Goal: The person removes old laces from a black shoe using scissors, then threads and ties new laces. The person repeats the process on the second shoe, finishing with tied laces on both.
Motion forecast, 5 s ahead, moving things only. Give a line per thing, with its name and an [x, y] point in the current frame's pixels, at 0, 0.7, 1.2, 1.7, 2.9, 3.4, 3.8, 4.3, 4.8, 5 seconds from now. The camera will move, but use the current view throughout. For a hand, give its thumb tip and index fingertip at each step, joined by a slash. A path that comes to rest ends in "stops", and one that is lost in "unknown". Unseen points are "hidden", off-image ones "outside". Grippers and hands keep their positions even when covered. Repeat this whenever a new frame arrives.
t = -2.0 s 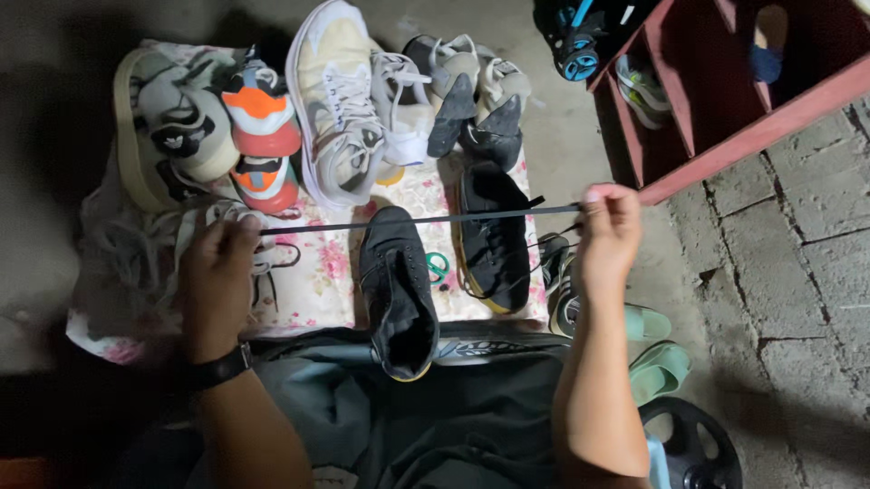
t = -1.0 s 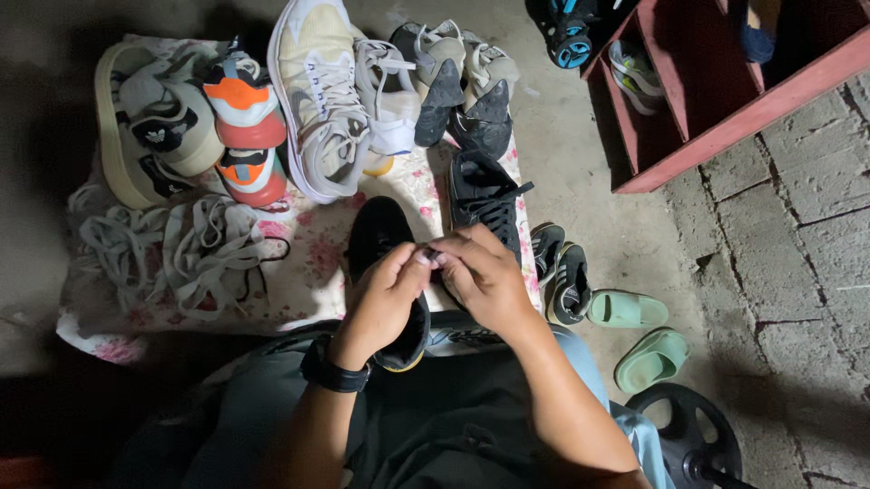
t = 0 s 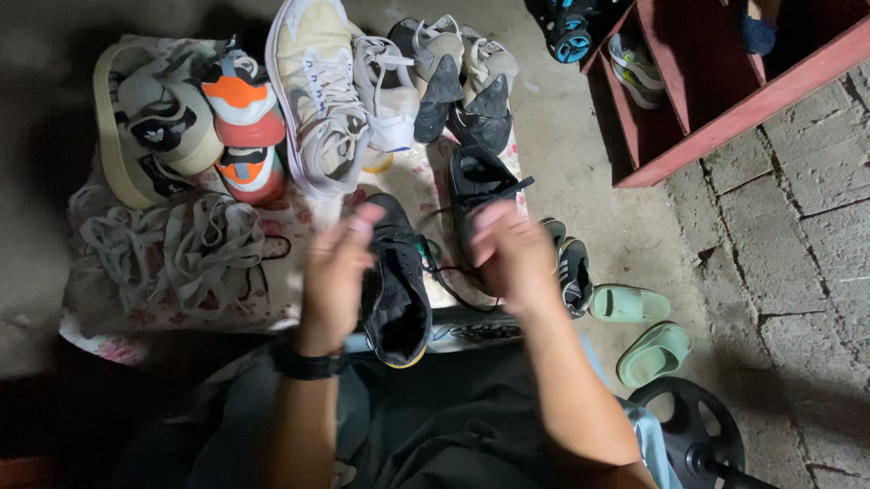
black shoelace: [424, 246] [401, 253] [416, 250] [423, 253] [429, 258] [407, 243] [410, 241] [403, 242] [384, 238] [367, 235]
left hand: [355, 231]/[368, 216] [238, 212]/[249, 210] [408, 256]/[410, 261] [411, 245]/[420, 230] [401, 249]/[399, 247] [404, 252]/[401, 243] [405, 249]/[402, 243] [402, 250]/[397, 248] [344, 243]/[344, 240] [228, 252]/[234, 242]
right hand: [494, 223]/[489, 221] [607, 184]/[606, 183] [419, 253]/[405, 244] [442, 248]/[437, 239] [427, 244]/[421, 233] [418, 243]/[414, 234] [422, 238]/[421, 231] [405, 248]/[404, 234] stops

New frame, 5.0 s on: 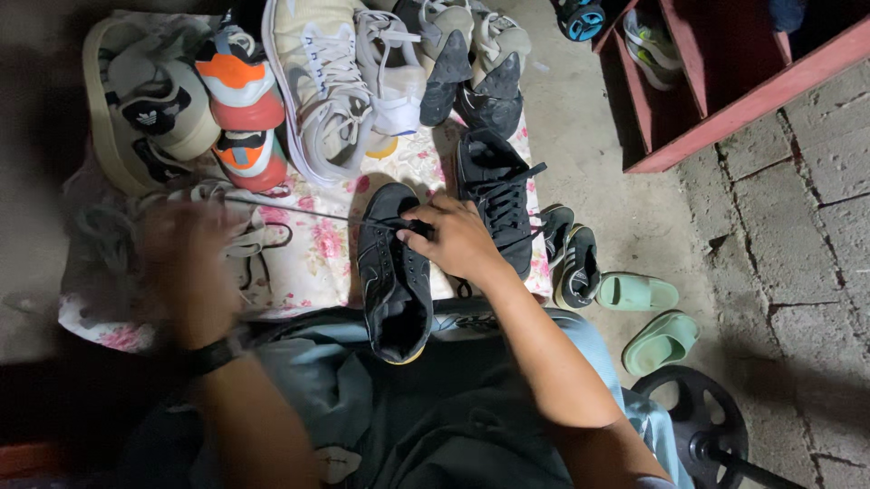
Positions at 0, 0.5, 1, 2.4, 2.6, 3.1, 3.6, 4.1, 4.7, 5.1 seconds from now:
black shoelace: [367, 220] [337, 257] [404, 237] [388, 236] stops
left hand: [221, 236]/[227, 226] [109, 266]/[101, 257] [392, 243]/[386, 224] [382, 248]/[369, 222] stops
right hand: [403, 239]/[407, 218] [424, 214]/[420, 204] [413, 243]/[403, 234] [395, 245]/[396, 238] [395, 247]/[397, 239] [391, 246]/[394, 241] [389, 246]/[390, 240] [389, 247]/[389, 241] [388, 243]/[389, 239] [390, 239]/[390, 231]

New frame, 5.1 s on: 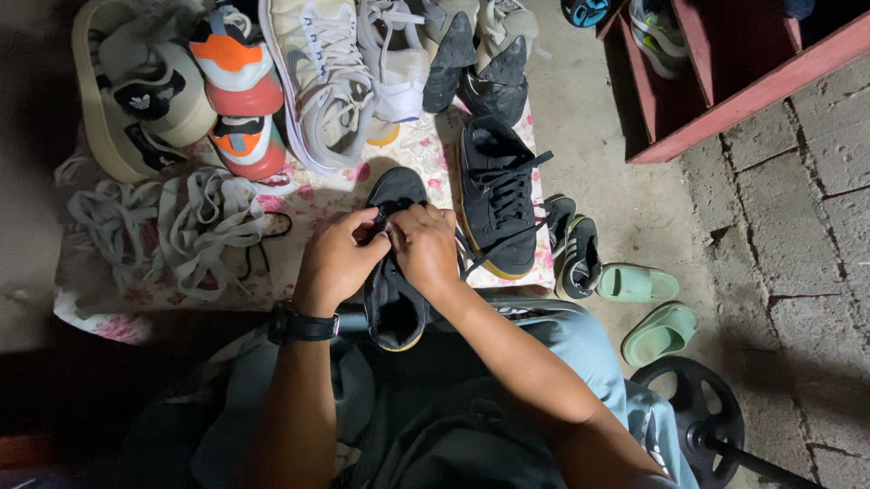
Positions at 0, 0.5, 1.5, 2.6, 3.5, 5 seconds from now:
black shoelace: [386, 223] [390, 211] [348, 219] [350, 219] [393, 219] [395, 221]
left hand: [383, 234]/[374, 212] [379, 213]/[378, 208] [122, 211]/[106, 199] [250, 216]/[256, 219] [367, 228]/[364, 221] [362, 216]/[354, 233]
right hand: [392, 231]/[392, 223] [394, 236]/[392, 219] [425, 225]/[419, 197] [398, 241]/[416, 193] [415, 220]/[417, 217] [432, 216]/[432, 219]

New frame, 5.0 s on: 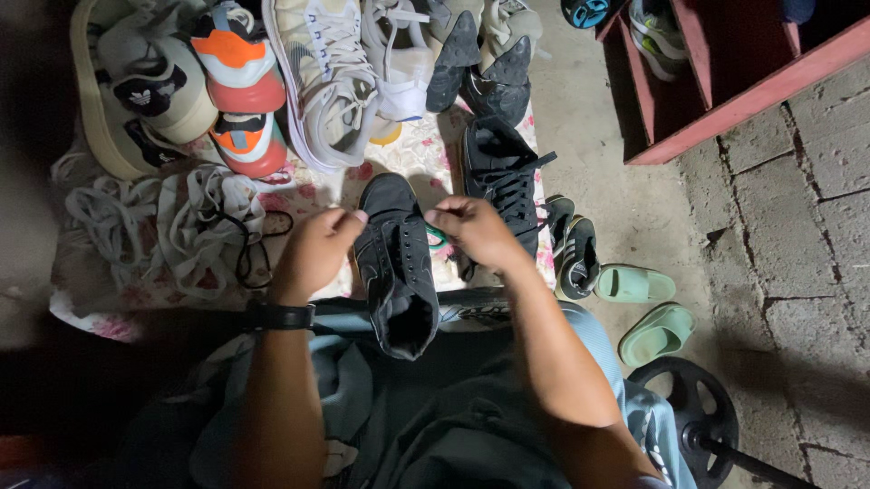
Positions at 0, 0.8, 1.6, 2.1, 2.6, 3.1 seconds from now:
black shoelace: [394, 220] [396, 216] [385, 221] [381, 223] [375, 224] [349, 228]
left hand: [360, 215]/[353, 231] outside/[22, 261] [319, 206]/[295, 189] [372, 224]/[358, 228] [358, 218]/[348, 228] [302, 222]/[299, 230]
right hand: [431, 215]/[431, 218] [762, 189]/[759, 200] [415, 229]/[416, 207] [391, 241]/[395, 205] stops

